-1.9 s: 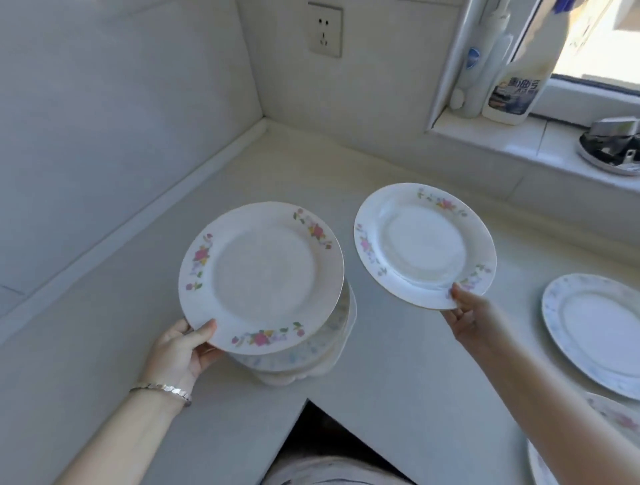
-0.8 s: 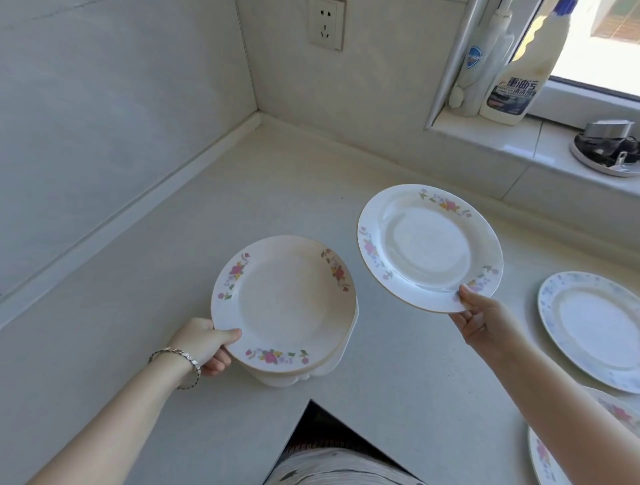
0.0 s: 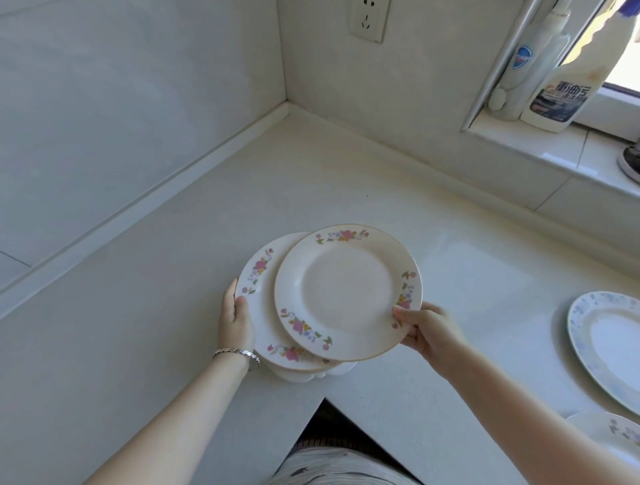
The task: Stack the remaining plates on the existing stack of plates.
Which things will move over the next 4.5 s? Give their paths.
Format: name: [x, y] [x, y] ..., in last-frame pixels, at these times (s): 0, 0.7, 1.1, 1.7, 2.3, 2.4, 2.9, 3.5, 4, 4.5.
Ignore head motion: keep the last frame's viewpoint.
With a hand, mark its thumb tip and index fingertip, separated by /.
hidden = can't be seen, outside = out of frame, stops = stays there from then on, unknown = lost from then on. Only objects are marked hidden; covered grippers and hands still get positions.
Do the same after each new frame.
white plate with pink flowers: [348, 292] [308, 301] [307, 300] [301, 291] [301, 291] [301, 291] [301, 291] [301, 291] hidden hidden
white plate with blue floral border: [618, 348] [618, 348] [618, 348] [618, 348] [630, 353] [620, 353] [575, 313] [463, 263] [315, 295] [302, 291]
white plate with pink flowers: [612, 440] [612, 440] [612, 440] [612, 440] [612, 440] [612, 440] outside outside [543, 294] [486, 279]
left hand: [240, 297]/[237, 277] [236, 291]/[239, 273] [238, 283]/[246, 269] [389, 282]/[405, 291] [608, 361]/[608, 365] [606, 355]/[586, 354] [553, 317]/[547, 313] [420, 280]/[431, 279] [253, 320]/[260, 318] [249, 316]/[252, 316]
right hand: [390, 313]/[388, 307] [372, 277]/[385, 271] [373, 269]/[366, 255] [444, 314]/[433, 316] outside outside outside outside [568, 313]/[558, 320] [523, 293]/[512, 303]

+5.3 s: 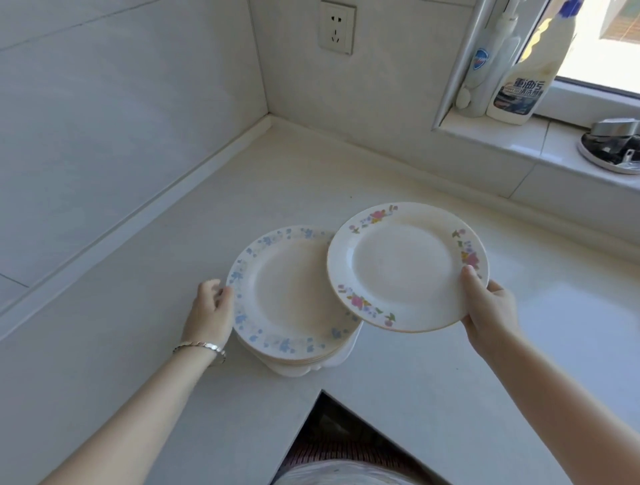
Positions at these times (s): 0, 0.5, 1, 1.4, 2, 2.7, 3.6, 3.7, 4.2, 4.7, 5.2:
white plate with blue floral border: [292, 292] [248, 293] hidden hidden hidden hidden hidden hidden hidden hidden hidden
white plate with pink flowers: [407, 266] [330, 286] [301, 296] [297, 296] [276, 284] [276, 284] [276, 284] [276, 284] [276, 284] [276, 284] hidden
white plate with pink flowers: outside outside outside outside outside outside outside outside [482, 247] [296, 259] [293, 286]
white plate with pink flowers: outside outside outside outside outside outside outside outside outside [436, 230] [402, 222]
left hand: [230, 285]/[225, 283] [230, 278]/[228, 268] [230, 275]/[227, 266] [231, 270]/[234, 269] [500, 313]/[503, 320] outside outside outside [440, 259]/[454, 255] [242, 274]/[249, 269] [236, 297]/[244, 296]
right hand: [464, 265]/[454, 270] [382, 265]/[385, 280] [343, 263]/[358, 249] [348, 250]/[354, 244] [526, 356]/[518, 363] outside outside outside outside [464, 262]/[466, 248] [430, 248]/[430, 237]

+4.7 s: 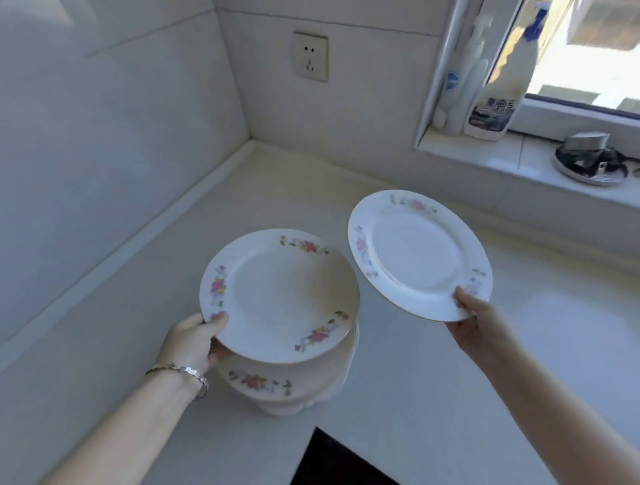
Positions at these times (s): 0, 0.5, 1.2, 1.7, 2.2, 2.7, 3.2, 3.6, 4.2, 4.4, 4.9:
white plate with pink flowers: [279, 295] [278, 323] [267, 340] [230, 348] hidden hidden hidden hidden hidden hidden hidden
white plate with pink flowers: [420, 255] [382, 248] [336, 285] [311, 314] [289, 326] [288, 324] [280, 314] [280, 314] hidden hidden hidden
left hand: [224, 316]/[230, 311] [219, 340]/[227, 339] [206, 318]/[203, 314] [204, 328]/[206, 313] [202, 326]/[223, 309] [206, 324]/[210, 303] [335, 302]/[351, 311] [570, 388]/[587, 406] outside outside outside
right hand: [449, 289]/[449, 274] [414, 275]/[413, 265] [378, 290]/[376, 286] [354, 298]/[359, 300] [333, 307]/[344, 282] [341, 291]/[339, 277] [406, 327]/[401, 332] outside/[633, 445] outside outside outside

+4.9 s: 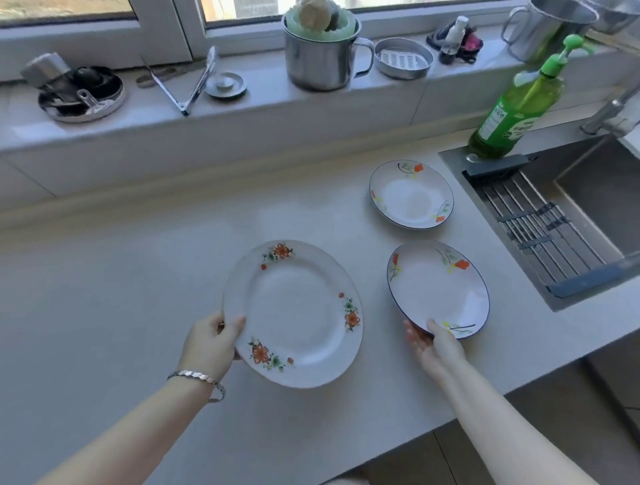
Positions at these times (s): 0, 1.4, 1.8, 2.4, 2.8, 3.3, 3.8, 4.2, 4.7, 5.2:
blue-rimmed tulip plate: [438, 290] outside outside outside outside outside outside stops
left hand: [239, 315]/[247, 323] outside outside outside outside outside unknown
right hand: [423, 320]/[421, 318] outside outside outside outside outside outside [41, 394]/[34, 412] [391, 233]/[382, 246] [406, 230]/[406, 227]

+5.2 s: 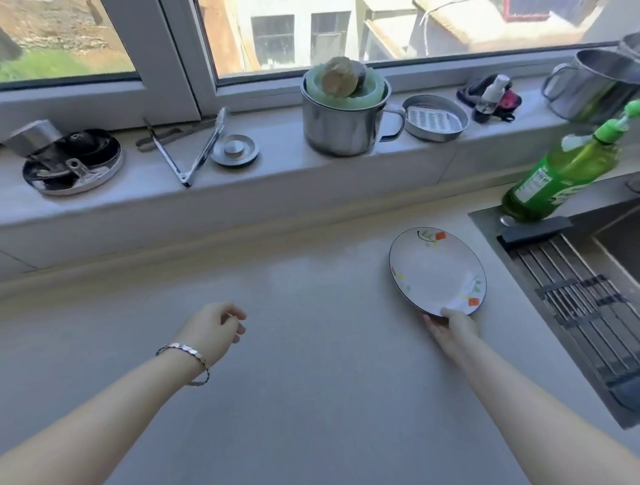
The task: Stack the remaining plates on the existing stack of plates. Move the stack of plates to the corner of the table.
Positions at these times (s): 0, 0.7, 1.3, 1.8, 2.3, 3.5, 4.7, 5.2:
blue-rimmed tulip plate: [437, 272] outside outside hidden outside outside outside outside
left hand: [228, 319]/[246, 322] outside unknown
right hand: [436, 313]/[436, 305] [57, 457]/[35, 478] outside outside outside outside outside outside

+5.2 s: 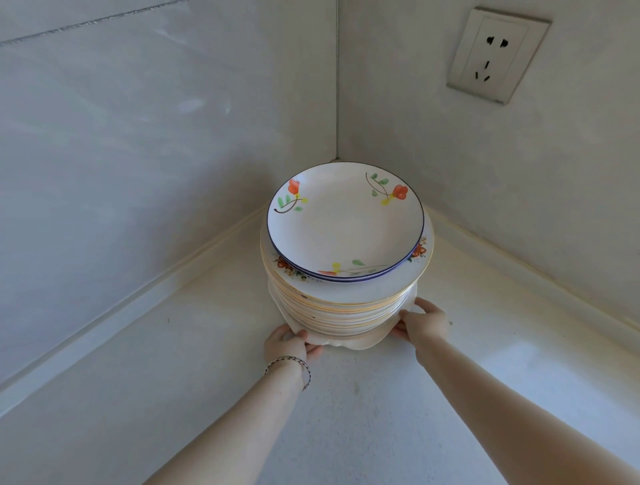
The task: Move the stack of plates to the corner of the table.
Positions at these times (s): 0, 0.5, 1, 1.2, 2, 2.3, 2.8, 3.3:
white plate with orange flowers: [346, 287] [343, 234] [347, 217] stops
blue-rimmed tulip plate: [345, 279] [342, 228] [346, 210] stops
blue-rimmed tulip plate: [345, 219] [341, 177] [345, 162] stops
stack of plates: [345, 268] [342, 223] [345, 212] [345, 212] [346, 212] [345, 210] [343, 215] [343, 215]
left hand: [305, 337]/[302, 323] [320, 293]/[318, 282] [323, 278]/[321, 269] [314, 274]/[317, 266] [265, 168]/[265, 175] [273, 162]/[279, 166] [287, 143]/[296, 159] [286, 160]/[294, 157]
right hand: [400, 318]/[407, 300] [397, 261]/[399, 247] [400, 249]/[399, 238] [374, 268]/[374, 270] [429, 181]/[429, 184] [416, 157]/[406, 165] [394, 147]/[395, 156] [399, 166]/[391, 175]

